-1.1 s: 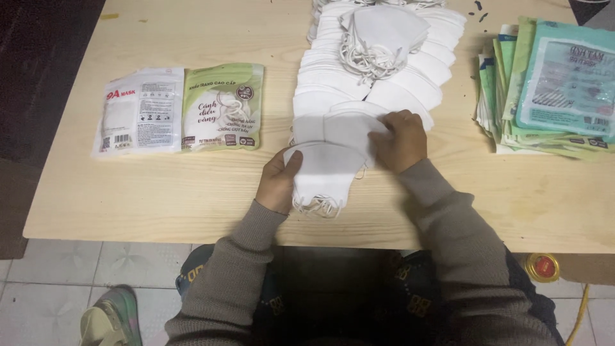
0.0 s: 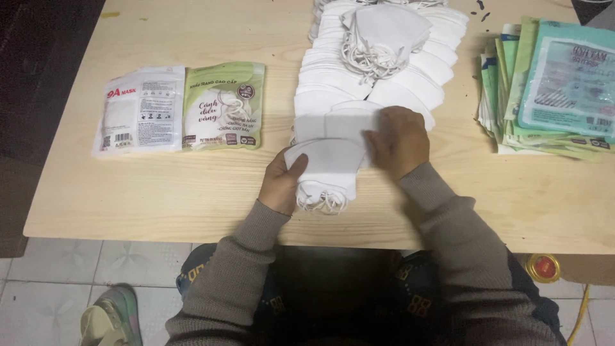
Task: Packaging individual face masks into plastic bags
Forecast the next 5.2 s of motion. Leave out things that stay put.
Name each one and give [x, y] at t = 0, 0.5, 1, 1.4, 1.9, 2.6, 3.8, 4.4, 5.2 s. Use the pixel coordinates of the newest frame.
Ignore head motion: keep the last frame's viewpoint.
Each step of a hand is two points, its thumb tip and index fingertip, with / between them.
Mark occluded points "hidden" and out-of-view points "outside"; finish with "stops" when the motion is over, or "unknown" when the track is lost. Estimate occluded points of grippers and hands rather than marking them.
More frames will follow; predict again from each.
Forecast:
stack of white face masks: [326, 173] [326, 173] [323, 172] [324, 186] [326, 177] [331, 184] [336, 183] [336, 178] [333, 174]
white folded face mask: [354, 126] [356, 127] [379, 113] [336, 161] hidden hidden hidden hidden hidden
left hand: [306, 154]/[307, 144] [307, 154]/[308, 145] [302, 153]/[303, 144] [298, 146]/[305, 137] [304, 153]/[307, 144] [310, 163]/[323, 159] [316, 160]/[320, 159] [322, 157]/[325, 156] [313, 156]/[319, 147]
right hand: [365, 134]/[377, 118] [372, 132]/[381, 127] [414, 105]/[421, 103] [363, 145]/[368, 140] [360, 135]/[370, 119] [364, 144]/[383, 102] [394, 122]/[393, 120] [404, 127]/[422, 109] [436, 98]/[442, 99]

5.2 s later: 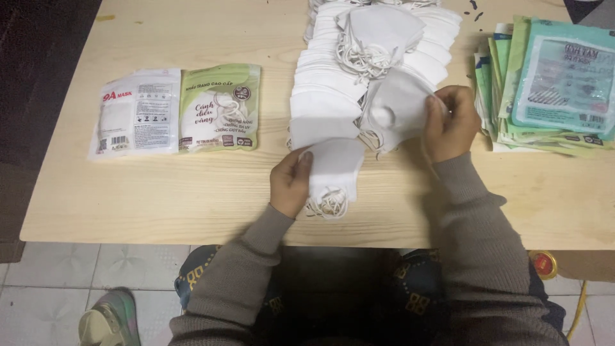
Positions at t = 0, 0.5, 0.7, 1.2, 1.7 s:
stack of white face masks: [331, 173] [325, 184] [327, 183] [334, 178] [334, 180]
white folded face mask: [397, 109] [350, 165] [346, 169] [341, 171] [342, 173]
left hand: [310, 155]/[316, 147] [297, 154]/[306, 150] [304, 148]/[318, 146] stops
right hand: [431, 96]/[437, 97] [368, 141]/[366, 126] [365, 149]/[362, 136] [356, 154]/[354, 143] [358, 153]/[357, 143]

